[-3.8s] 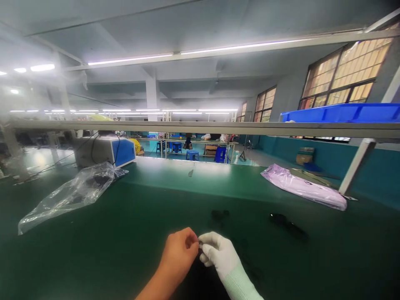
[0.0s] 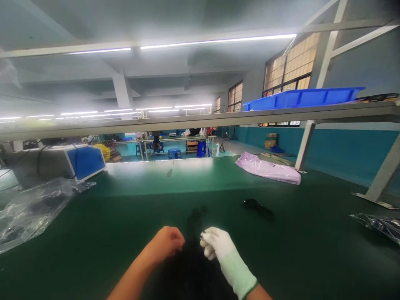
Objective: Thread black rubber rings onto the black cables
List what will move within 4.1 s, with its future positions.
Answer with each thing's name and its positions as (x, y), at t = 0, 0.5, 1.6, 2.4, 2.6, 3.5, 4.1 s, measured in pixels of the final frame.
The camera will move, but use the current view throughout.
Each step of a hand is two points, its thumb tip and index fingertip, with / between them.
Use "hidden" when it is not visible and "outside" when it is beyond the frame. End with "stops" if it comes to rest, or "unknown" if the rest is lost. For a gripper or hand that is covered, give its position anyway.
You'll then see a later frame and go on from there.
black rubber ring: hidden hidden (194, 218) (203, 228) (202, 227) hidden hidden
left hand: (182, 240)/(182, 242) (185, 216)/(183, 216) (188, 220)/(190, 222) (190, 233)/(196, 226) (192, 227)/(193, 228) (187, 214)/(185, 213) (204, 210)/(202, 210)
right hand: (202, 232)/(204, 238) (219, 238)/(218, 239) (212, 222)/(207, 217) (208, 224)/(205, 228) (210, 223)/(206, 228) (213, 234)/(205, 229) (222, 225)/(216, 222)

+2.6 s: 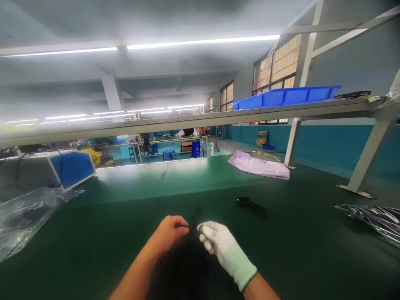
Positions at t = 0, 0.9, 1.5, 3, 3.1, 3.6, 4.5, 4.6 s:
black rubber ring: hidden hidden hidden (191, 221) (181, 219) (195, 235) (194, 231) (190, 227)
left hand: (185, 229)/(186, 231) (181, 217)/(179, 216) (197, 211)/(195, 211) (186, 220)/(189, 220) (178, 219)/(181, 220) (192, 229)/(191, 232) (190, 227)/(189, 230) (186, 225)/(187, 226)
right hand: (202, 225)/(199, 230) (207, 235)/(198, 231) (215, 225)/(209, 223) (203, 228)/(202, 233) (202, 228)/(201, 233) (195, 229)/(196, 236) (199, 231)/(201, 237) (200, 227)/(203, 236)

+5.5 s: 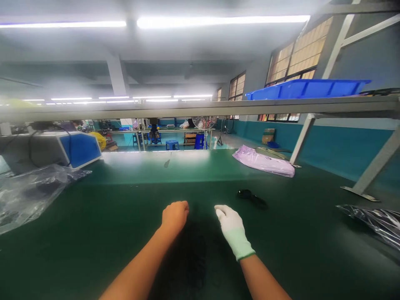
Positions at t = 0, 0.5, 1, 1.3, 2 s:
left hand: (188, 210)/(186, 210) (204, 217)/(201, 215) (204, 223)/(206, 224) (197, 214)/(196, 220) (150, 258)/(150, 261)
right hand: (219, 210)/(215, 209) (222, 211)/(218, 210) (217, 210)/(213, 211) (202, 212)/(203, 218) (205, 217)/(206, 224)

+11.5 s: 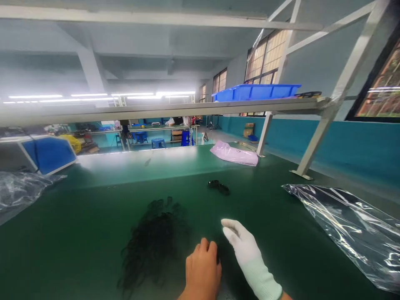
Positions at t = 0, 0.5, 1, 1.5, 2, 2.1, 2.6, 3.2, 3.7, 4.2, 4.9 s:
handful of black rubber rings: (216, 258) (207, 257) (190, 261) (196, 237) (199, 235) stops
black rubber ring: hidden hidden hidden hidden hidden hidden (183, 216) (171, 235) (145, 251) (131, 266) (149, 270)
left hand: (214, 262)/(215, 255) (208, 274)/(210, 239) (166, 266)/(172, 269) (186, 240)/(196, 236) (171, 224)/(175, 226) (176, 221)/(181, 223) (177, 218)/(182, 219) (167, 235)/(168, 236) (147, 253)/(146, 252) (135, 267)/(136, 266) (140, 273)/(147, 273)
right hand: (226, 230)/(223, 224) (234, 249)/(229, 242) (205, 286)/(192, 247) (203, 241)/(197, 236) (203, 222)/(203, 210) (202, 220)/(203, 209) (196, 219)/(193, 215) (176, 235)/(176, 232) (159, 251)/(161, 248) (164, 289)/(159, 281) (151, 252)/(154, 266)

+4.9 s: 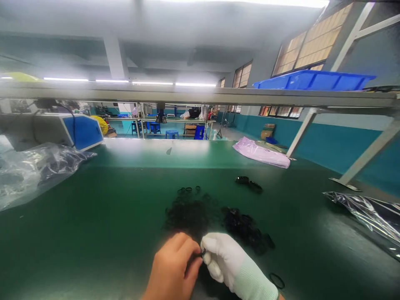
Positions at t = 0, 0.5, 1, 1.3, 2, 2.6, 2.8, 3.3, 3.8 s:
black rubber ring: (202, 253) (198, 244) (199, 248) (216, 224) hidden hidden hidden hidden hidden
left hand: (193, 254)/(200, 256) (189, 248)/(197, 254) (180, 235)/(179, 241) (160, 228)/(162, 235) outside (179, 239)/(180, 248) (193, 220)/(194, 225) (218, 219)/(220, 223) (229, 224)/(233, 227)
right hand: (204, 236)/(205, 250) (199, 249)/(200, 257) (206, 254)/(204, 256) (220, 229)/(223, 236) (220, 252)/(231, 271) (212, 281)/(207, 286) (227, 251)/(233, 267) (261, 231)/(262, 245) (266, 235)/(268, 248)

